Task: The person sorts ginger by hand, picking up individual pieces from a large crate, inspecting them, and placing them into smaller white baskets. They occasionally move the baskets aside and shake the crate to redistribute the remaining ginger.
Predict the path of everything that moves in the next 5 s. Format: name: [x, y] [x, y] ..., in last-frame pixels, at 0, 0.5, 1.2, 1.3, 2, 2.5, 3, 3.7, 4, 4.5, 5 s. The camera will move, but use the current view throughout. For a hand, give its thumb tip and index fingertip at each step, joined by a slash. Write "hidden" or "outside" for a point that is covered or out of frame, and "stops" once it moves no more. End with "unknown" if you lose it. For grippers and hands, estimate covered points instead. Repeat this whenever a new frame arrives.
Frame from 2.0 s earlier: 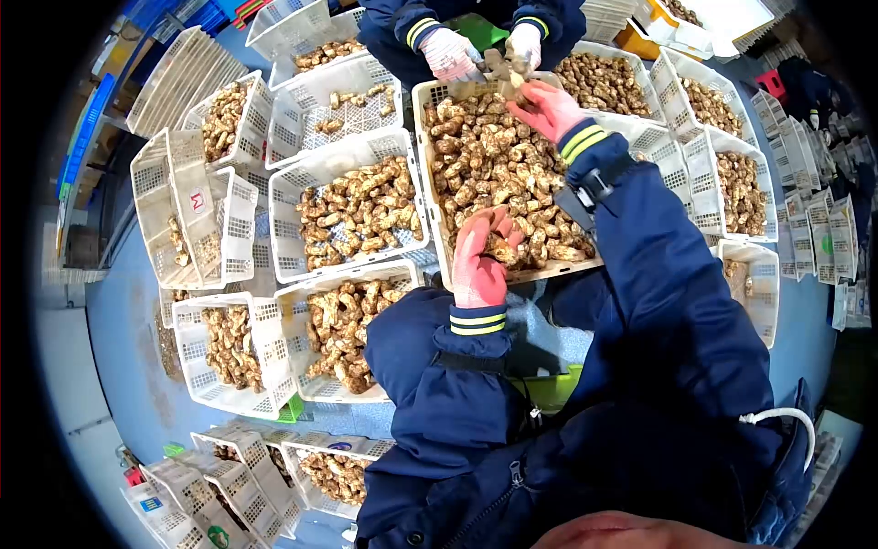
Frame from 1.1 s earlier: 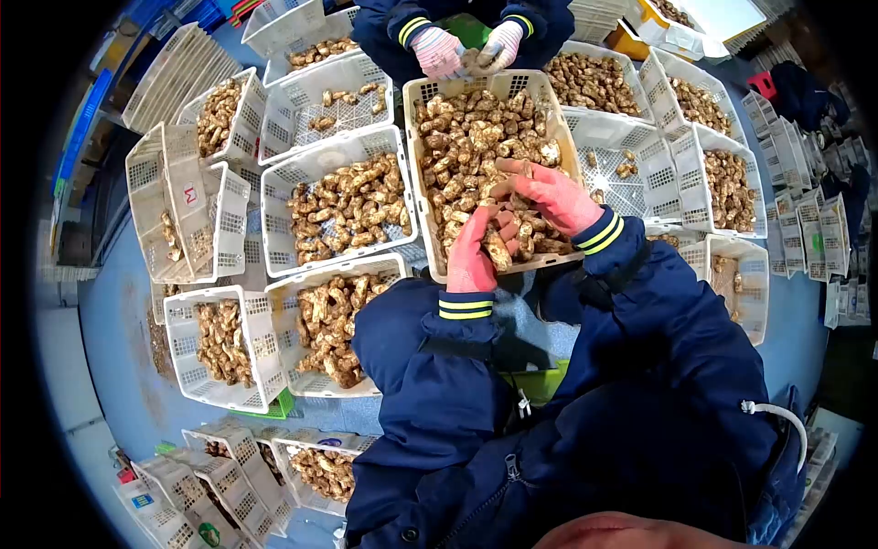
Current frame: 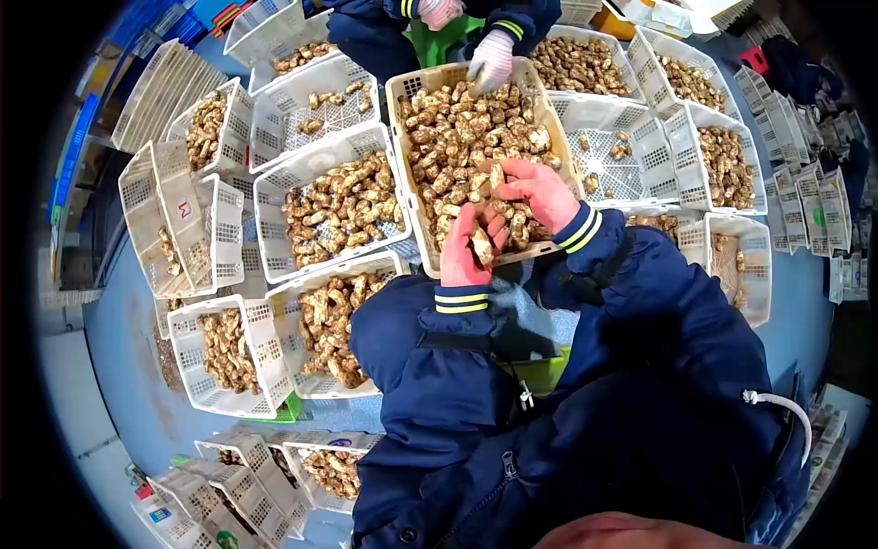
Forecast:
stubby tan ginger piece: [481, 246] [476, 242] [488, 244] [482, 241] [469, 238] [458, 236] [463, 238] [466, 238] [462, 234] [458, 234] [477, 204]
long pale ginger piece: [497, 183] [481, 189] [481, 196] [479, 196] [485, 204] [463, 209] [501, 163] [531, 145] hidden hidden hidden
left hand: [461, 204]/[479, 203] [460, 206]/[477, 197] [464, 208]/[478, 197] [457, 204]/[481, 198] [445, 212]/[458, 207] [424, 210]/[440, 190] [431, 210]/[444, 190] [437, 207]/[446, 197] [428, 212]/[432, 202] [426, 211]/[431, 198] [431, 204]/[457, 195]
right hand: [504, 184]/[486, 167] [501, 173]/[473, 157] [492, 187]/[469, 162] [490, 191]/[469, 160] [494, 185]/[478, 173] [496, 192]/[482, 169] [517, 161]/[505, 144] [531, 131]/[535, 106] [498, 201]/[486, 186] [512, 169]/[493, 172] [486, 209]/[479, 213]

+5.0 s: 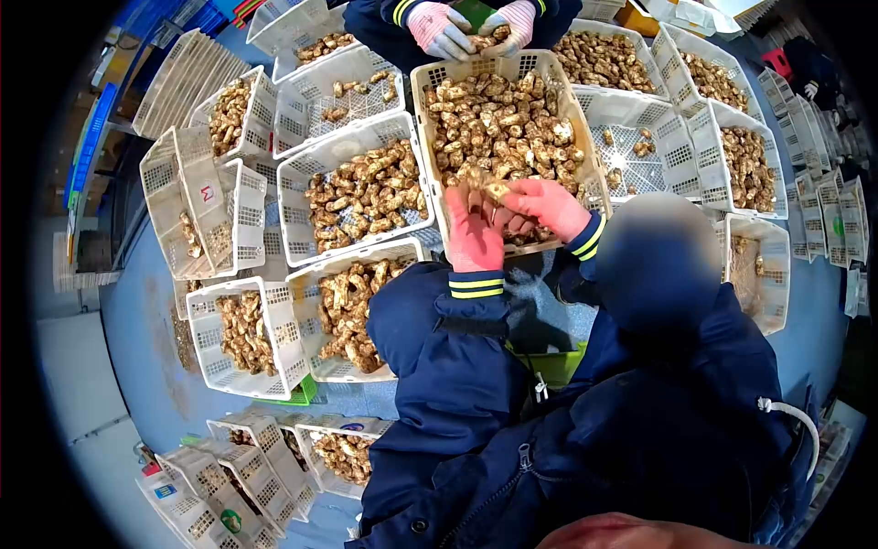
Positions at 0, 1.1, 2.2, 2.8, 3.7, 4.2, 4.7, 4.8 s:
stubby tan ginger piece: [499, 192] [496, 197] [504, 204] [518, 169] [500, 205] [488, 211] [367, 106] [355, 106]
left hand: [454, 190]/[480, 182] [477, 190]/[488, 173] [503, 194]/[500, 197] [468, 187]/[491, 179] [464, 193]/[484, 179] [460, 199]/[461, 188] [435, 205]/[434, 194] [439, 204]/[439, 192]
right hand: [508, 197]/[501, 201] [518, 214]/[525, 198] [524, 209]/[530, 205] [550, 166]/[531, 144] [541, 161]/[526, 151] [509, 217]/[491, 194] [417, 107]/[413, 108] [424, 128]/[419, 130]

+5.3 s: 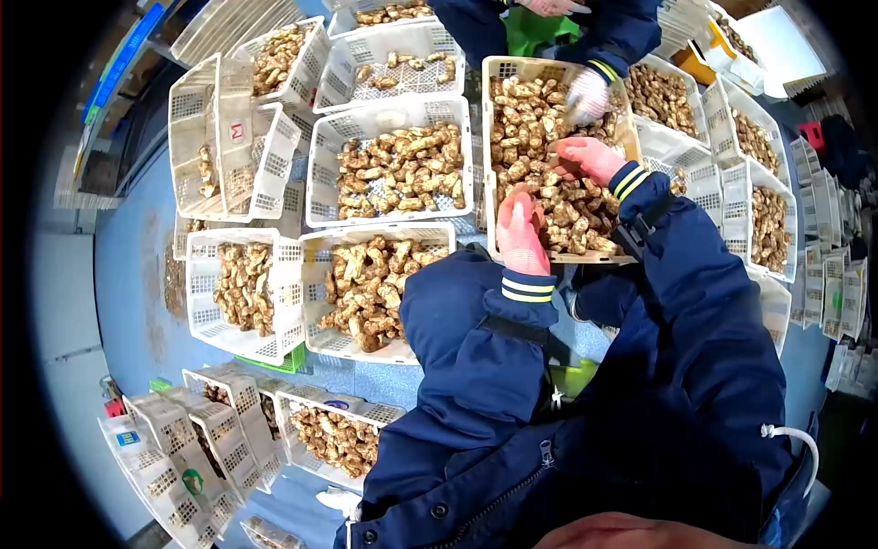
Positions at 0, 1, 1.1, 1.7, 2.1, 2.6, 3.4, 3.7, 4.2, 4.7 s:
slender pale ginger piece: hidden [600, 151] [603, 165] [607, 166] [744, 137] hidden hidden hidden hidden hidden
left hand: [517, 193]/[520, 183] [518, 190]/[527, 181] [525, 190]/[535, 182] [528, 193]/[540, 188] [534, 196]/[543, 191] stops
right hand: [564, 144]/[552, 145] [617, 152]/[599, 134] [617, 170]/[602, 141] [620, 160]/[611, 143] [745, 143]/[744, 122] [632, 160]/[616, 136] [634, 156]/[621, 133] [633, 154]/[616, 131] [627, 155]/[614, 138] [640, 151]/[624, 132]

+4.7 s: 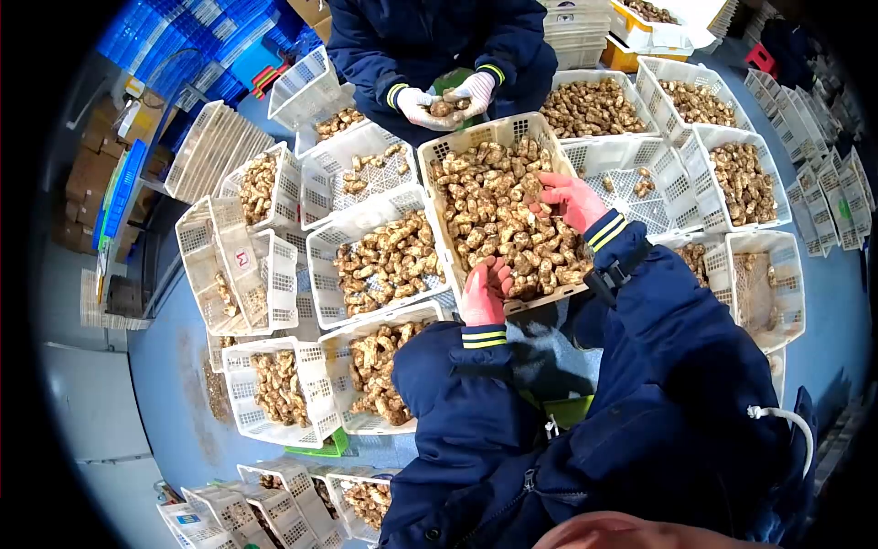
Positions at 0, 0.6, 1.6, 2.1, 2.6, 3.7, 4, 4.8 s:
left hand: [478, 263]/[489, 255] [480, 262]/[491, 254] [466, 262]/[479, 255] [479, 257]/[496, 251] [469, 244]/[487, 237] [429, 271]/[442, 256] [429, 270]/[441, 253] [398, 279]/[412, 260]
right hand: [547, 188]/[535, 174] [535, 226]/[526, 216] [538, 203]/[532, 207] [493, 24]/[494, 27] [451, 26]/[456, 28] [564, 268]/[558, 273] [601, 236]/[589, 245] [560, 318]/[565, 309]

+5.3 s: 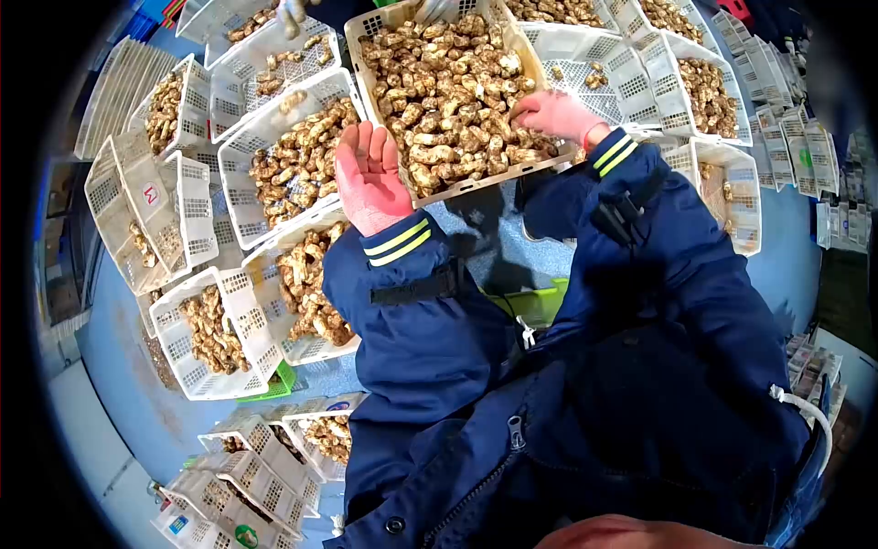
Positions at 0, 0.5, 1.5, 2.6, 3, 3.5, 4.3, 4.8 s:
small tan ginger piece: hidden hidden hidden [460, 127] [447, 114] [465, 111] [436, 132] [377, 100]
left hand: [338, 145]/[353, 125] [365, 128]/[382, 115] [364, 129]/[378, 115] [437, 118]/[452, 110] [428, 116]/[438, 102] [448, 114]/[451, 102] [411, 133]/[420, 125] [384, 156]/[387, 148]
right hand: [523, 123]/[516, 116] [498, 118]/[488, 105] [509, 137]/[502, 121] [508, 95]/[492, 78] [489, 117]/[474, 117] [480, 135]/[477, 142] [475, 137]/[462, 128] [396, 103]/[393, 109]

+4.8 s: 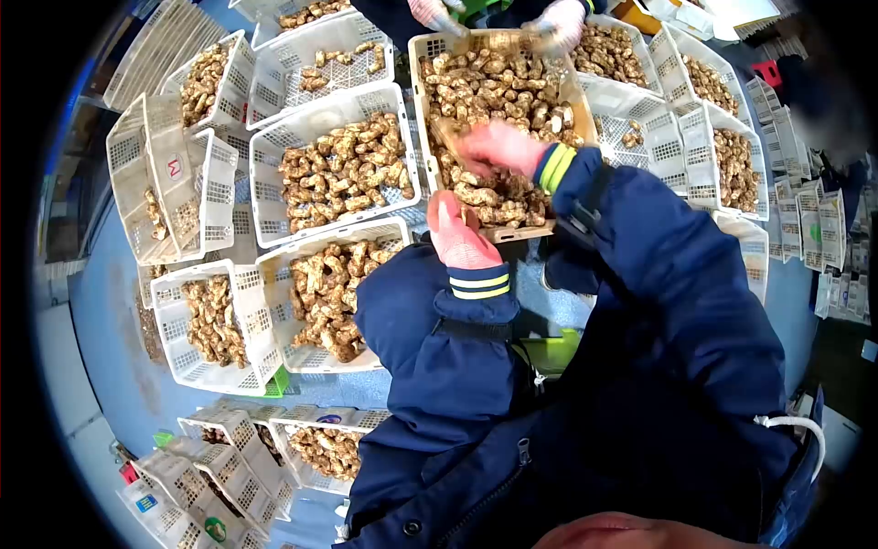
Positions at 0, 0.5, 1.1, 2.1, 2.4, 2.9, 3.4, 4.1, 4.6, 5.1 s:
small tan ginger piece: [450, 139] [330, 36] hidden hidden hidden hidden hidden hidden hidden hidden
thick knobbly ginger piece: hidden hidden hidden hidden hidden [544, 162] [564, 154] [506, 183] [505, 194] [527, 180]
left hand: [441, 194]/[443, 185] [451, 184]/[456, 169] [464, 175]/[471, 164] [468, 173]/[477, 162] [471, 172]/[480, 162] [481, 171]/[490, 162] [487, 170]/[497, 162] [480, 164]/[504, 156] [484, 169]/[500, 160] [493, 171]/[512, 162]
right hand: [460, 142]/[455, 146] [513, 163]/[512, 157] [549, 150]/[524, 143] [545, 154]/[550, 137] [544, 147]/[548, 143] [566, 157]/[559, 161] [573, 146]/[548, 138] [567, 168]/[544, 152] [563, 165]/[544, 151] [543, 181]/[527, 169]

